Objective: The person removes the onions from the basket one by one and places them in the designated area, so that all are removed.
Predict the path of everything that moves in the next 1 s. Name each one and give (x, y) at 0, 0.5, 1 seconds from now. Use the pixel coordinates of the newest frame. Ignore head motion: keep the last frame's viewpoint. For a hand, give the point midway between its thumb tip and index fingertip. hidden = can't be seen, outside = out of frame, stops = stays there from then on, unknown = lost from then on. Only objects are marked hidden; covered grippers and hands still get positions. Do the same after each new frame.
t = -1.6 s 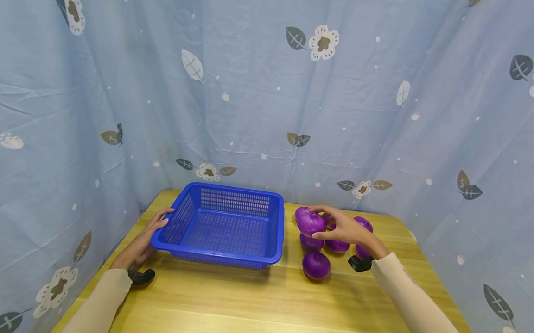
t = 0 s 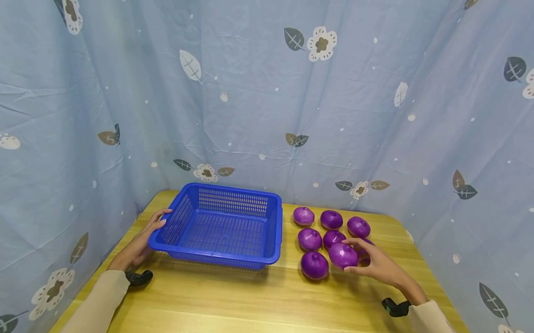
purple onion: (343, 256) (346, 265) (345, 269)
right hand: (342, 256) (344, 264) (343, 267)

